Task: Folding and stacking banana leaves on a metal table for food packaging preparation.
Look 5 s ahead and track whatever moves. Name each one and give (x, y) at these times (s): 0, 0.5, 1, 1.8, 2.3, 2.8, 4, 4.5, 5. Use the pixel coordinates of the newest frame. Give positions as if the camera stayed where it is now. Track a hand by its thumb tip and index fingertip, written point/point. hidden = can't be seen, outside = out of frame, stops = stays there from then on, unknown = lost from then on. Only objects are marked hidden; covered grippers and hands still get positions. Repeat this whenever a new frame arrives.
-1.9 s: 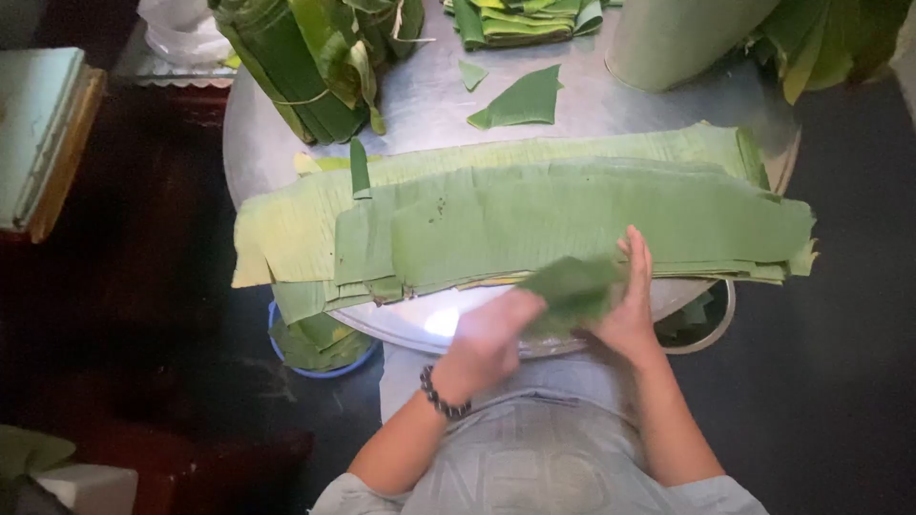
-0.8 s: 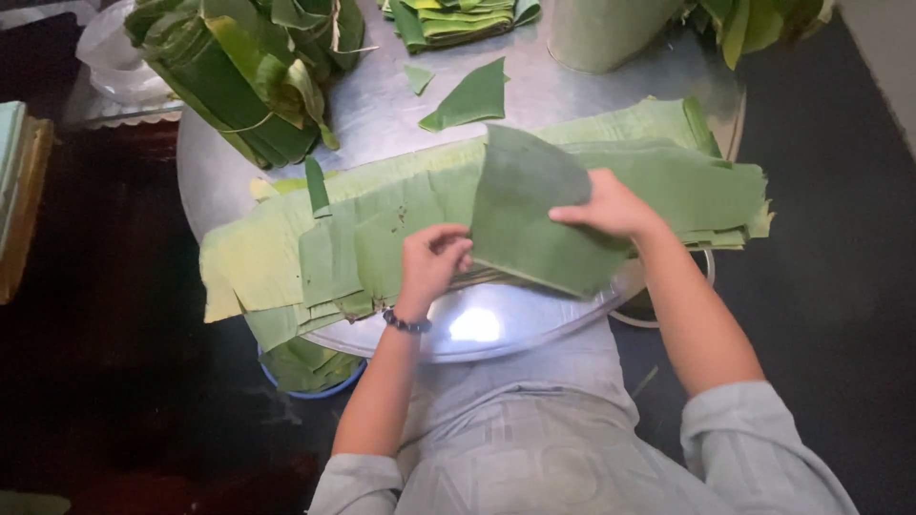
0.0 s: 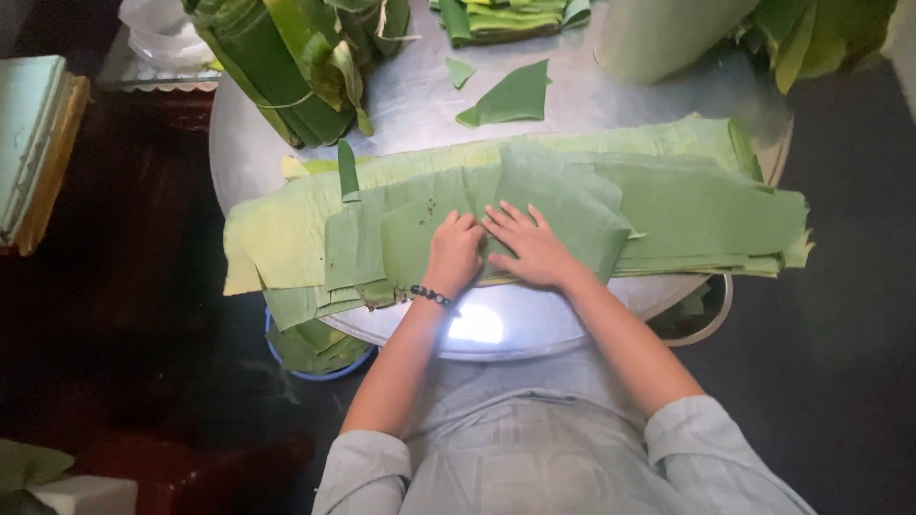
squarish dark green banana leaf piece: (565, 212) (567, 210) (555, 215) (638, 227) outside (706, 305) hidden hidden hidden
long green banana leaf with dark spots: (651, 212) (651, 212) (651, 212) (651, 212) (651, 212) (651, 212) (589, 217) (590, 219) (583, 215)
left hand: (474, 240)/(480, 243) (474, 398)/(477, 409) (373, 441)/(372, 411) (407, 438)/(403, 435) (440, 480)/(434, 479) (402, 428)/(397, 434) (421, 235)/(417, 206) (408, 236)/(407, 216) (481, 297)/(481, 274)
right hand: (483, 258)/(481, 222) (527, 225)/(494, 202) (552, 222)/(584, 159) (660, 249)/(684, 253) (743, 488)/(748, 483) (689, 332)/(706, 343) (633, 351)/(631, 344) (536, 237)/(548, 255) (519, 245)/(519, 269)

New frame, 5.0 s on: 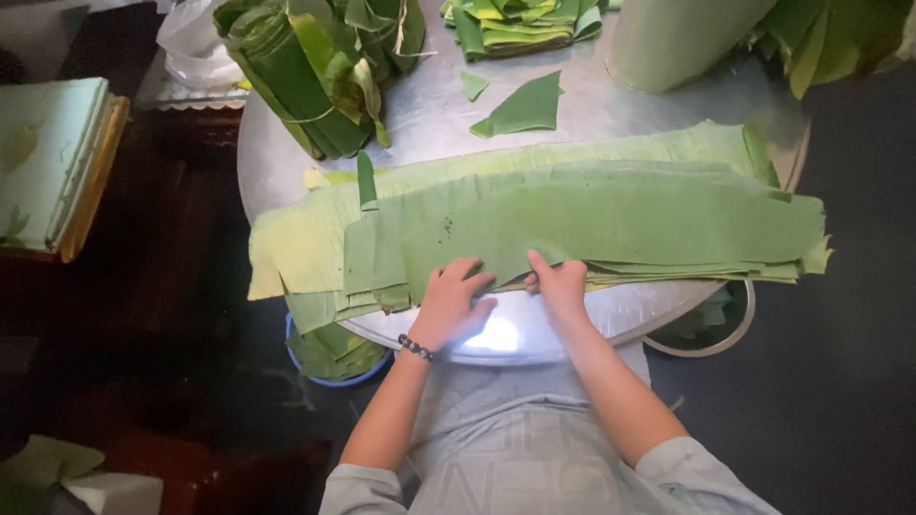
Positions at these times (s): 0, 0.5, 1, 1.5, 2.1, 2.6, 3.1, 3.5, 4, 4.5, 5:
long green banana leaf with dark spots: (594, 225) (593, 237) (598, 232) (594, 233) (593, 235) (591, 235) (608, 241) (644, 229) (540, 230) (500, 213) (508, 219)
left hand: (493, 303)/(493, 281) (506, 308)/(492, 285) (486, 295)/(489, 283) (455, 268)/(467, 258) (470, 289)/(481, 275) (468, 291)/(482, 274) (445, 260)/(468, 255) (455, 264)/(477, 270) (380, 280)/(421, 224) (402, 267)/(377, 235) (457, 303)/(486, 275)
right hand: (531, 253)/(530, 277) (517, 266)/(519, 279) (529, 268)/(529, 294) (481, 286)/(474, 271) (516, 256)/(514, 277) (509, 261)/(506, 282) (603, 265)/(600, 241) (658, 318)/(685, 301) (514, 300)/(514, 276) (524, 242)/(539, 211) (517, 241)/(539, 215)

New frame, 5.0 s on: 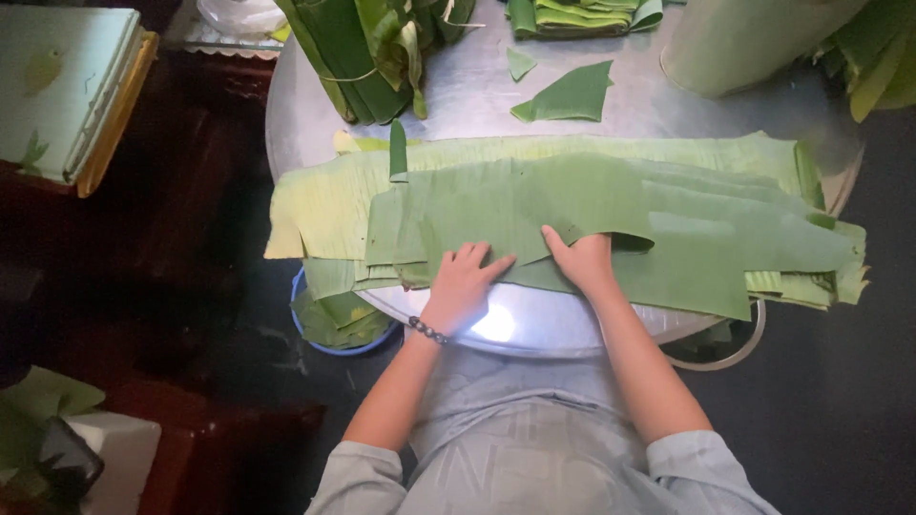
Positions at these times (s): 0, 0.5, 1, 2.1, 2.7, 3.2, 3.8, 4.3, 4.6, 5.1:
long green banana leaf with dark spots: (537, 207) (541, 215) (579, 221) (524, 221) (533, 212) (470, 242) (513, 229) (479, 229) (485, 235) (456, 226)
left hand: (478, 286)/(511, 261) (480, 287)/(502, 265) (427, 229)/(457, 214) (486, 289)/(515, 257) (444, 255)/(464, 227) (451, 252)/(426, 216) (476, 252)/(467, 230) (468, 233)/(433, 230) (465, 248)/(428, 243) (473, 228)/(459, 191)
right hand: (547, 231)/(572, 207) (535, 246)/(567, 212) (517, 278)/(543, 263) (536, 240)/(541, 250) (556, 243)/(554, 243) (496, 256)/(511, 242) (554, 232)/(565, 206) (492, 292)/(490, 314) (486, 303)/(487, 325) (480, 295)/(483, 315)

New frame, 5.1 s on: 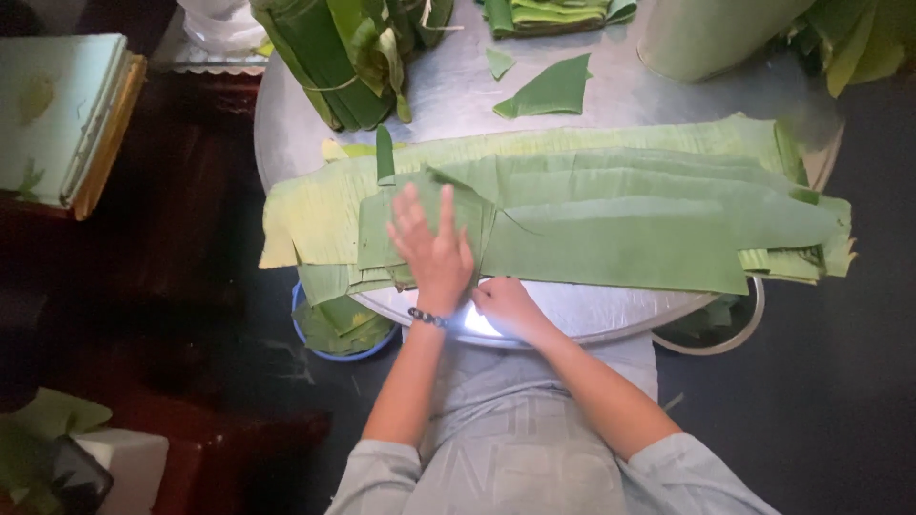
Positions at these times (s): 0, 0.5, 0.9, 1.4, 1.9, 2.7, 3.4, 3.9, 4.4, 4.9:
long green banana leaf with dark spots: (447, 226) (448, 228) (447, 226) (446, 223) (441, 224) (561, 302) (724, 316) (716, 311) stops
long tapered green banana leaf: (601, 246) (601, 246) (601, 246) (601, 246) (601, 246) (601, 246) (606, 245) (622, 254) (646, 254) (620, 256)
left hand: (461, 226)/(445, 190) (492, 227)/(470, 188) (504, 241)/(468, 187) (492, 242)/(476, 210) (486, 239)/(476, 240) (578, 385)/(587, 371) (474, 234)/(458, 206) (474, 233)/(464, 230) (493, 240)/(491, 216) (485, 235)/(487, 208)
right hand: (473, 294)/(477, 313) (488, 300)/(496, 307) (545, 213)/(545, 212) (537, 196)/(540, 198) (713, 376)/(711, 378) (594, 325)/(610, 296) (717, 357)/(718, 373) (638, 391)/(637, 389) (648, 378)/(643, 374) (568, 303)/(548, 304)

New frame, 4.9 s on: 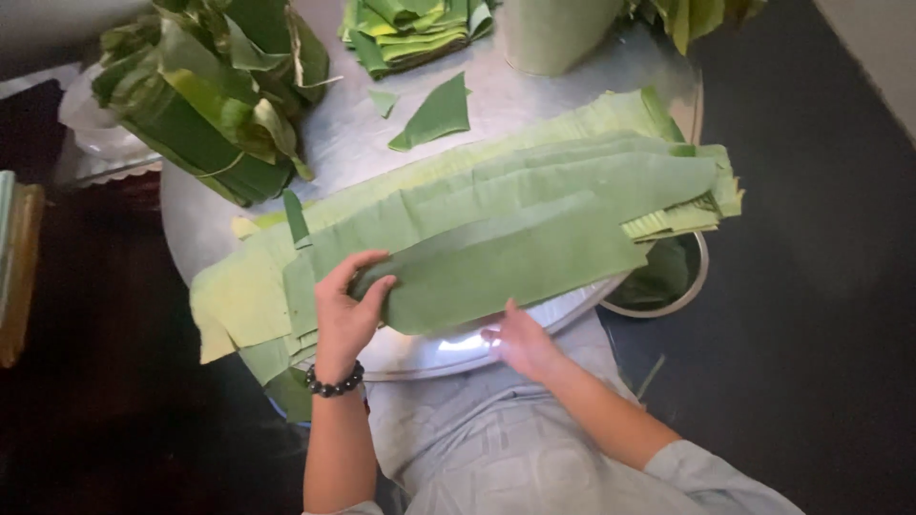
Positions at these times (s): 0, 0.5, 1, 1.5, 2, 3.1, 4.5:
long tapered green banana leaf: (501, 269) (494, 248) (471, 260) (473, 259) (475, 262) (464, 268) (469, 266)
left hand: (392, 276)/(385, 251) (489, 317)/(477, 282) (467, 316)/(457, 288) (451, 313)/(450, 292) (454, 321)/(452, 293) (434, 317)/(437, 299) (440, 314)/(442, 297)
right hand: (509, 309)/(492, 315) (540, 253)/(541, 272) (510, 281)/(483, 272) (519, 279)/(489, 266) (540, 280)/(521, 251) (519, 284)/(498, 272) (524, 264)/(505, 256)

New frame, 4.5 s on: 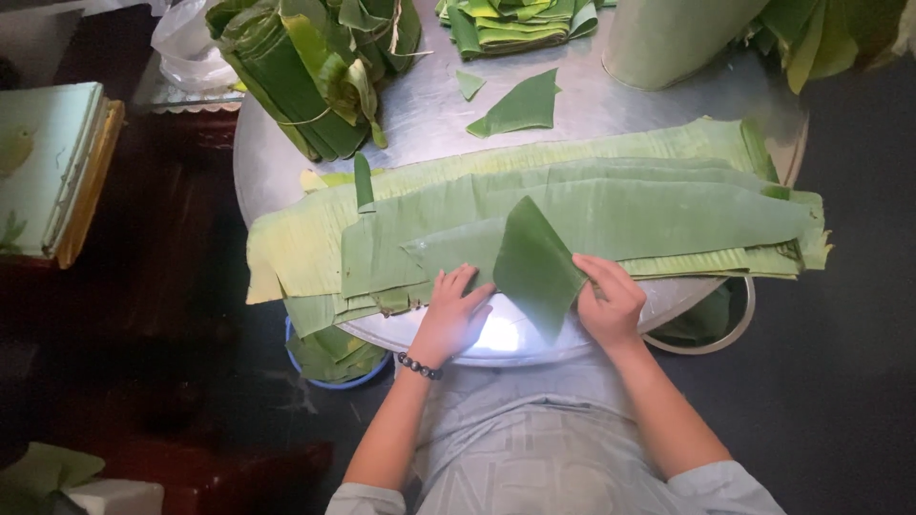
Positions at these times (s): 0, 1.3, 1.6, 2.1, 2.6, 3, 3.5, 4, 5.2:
long tapered green banana leaf: (518, 265) (574, 237) (518, 243) (503, 244) (492, 245) (486, 249) (497, 254) (532, 252) (500, 244)
narrow banana leaf strip: hidden hidden hidden hidden hidden hidden hidden (692, 256) (582, 86)
left hand: (490, 306)/(494, 290) (556, 314)/(550, 278) (542, 317)/(538, 287) (490, 300)/(486, 290) (504, 302)/(501, 281) (483, 309)/(466, 293) (491, 291)/(490, 278) (524, 297)/(548, 281) (521, 298)/(546, 278)
right hand: (590, 274)/(574, 261) (655, 249)/(658, 250) (550, 275)/(543, 264) (516, 290)/(505, 282) (484, 282)/(476, 279) (488, 292)/(476, 291) (493, 296)/(486, 296) (722, 274)/(741, 286) (566, 218)/(600, 164)

